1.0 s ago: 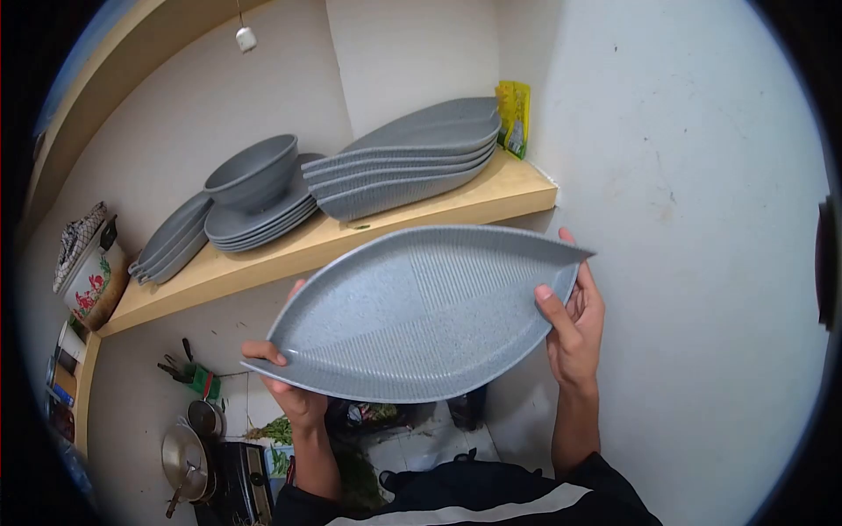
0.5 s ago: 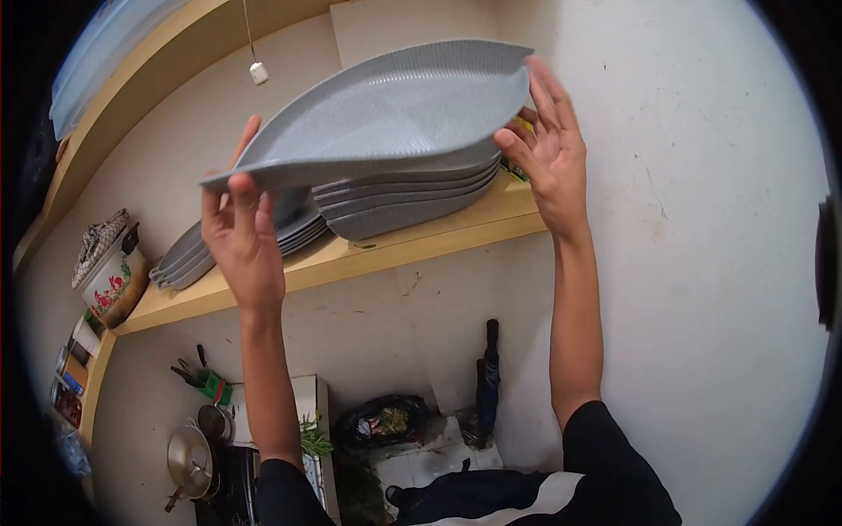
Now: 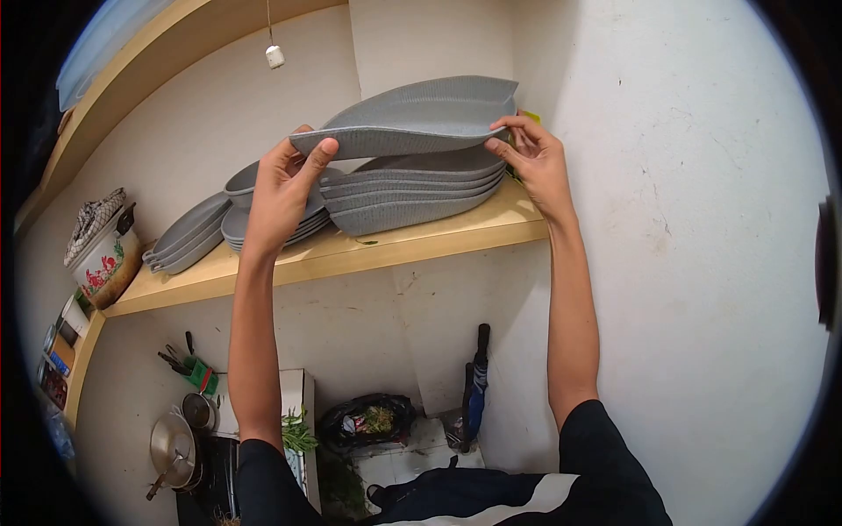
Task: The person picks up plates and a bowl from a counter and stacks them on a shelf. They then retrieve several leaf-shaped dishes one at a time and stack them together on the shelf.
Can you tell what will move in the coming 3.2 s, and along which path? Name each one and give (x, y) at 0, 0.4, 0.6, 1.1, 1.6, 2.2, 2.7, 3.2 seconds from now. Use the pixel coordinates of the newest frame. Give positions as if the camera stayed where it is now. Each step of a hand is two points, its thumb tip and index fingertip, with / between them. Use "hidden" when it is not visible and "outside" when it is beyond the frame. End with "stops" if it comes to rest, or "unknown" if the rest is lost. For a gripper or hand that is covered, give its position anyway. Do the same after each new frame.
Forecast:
large gray leaf-shaped dish: (414, 121) (415, 133) (417, 140) (423, 147) (422, 150) (419, 152) stops
left hand: (331, 140)/(331, 153) (348, 144)/(350, 155) (346, 144)/(355, 155) (343, 151)/(356, 165) (347, 162)/(346, 178) (347, 183)/(325, 170) (340, 237)/(305, 204) (330, 436)/(324, 428)
right hand: (488, 142)/(495, 129) (486, 148)/(492, 136) (488, 152)/(493, 143) (489, 162)/(497, 152) (487, 165)/(492, 159) (482, 173)/(494, 154) (499, 212)/(514, 187) (404, 414)/(398, 412)

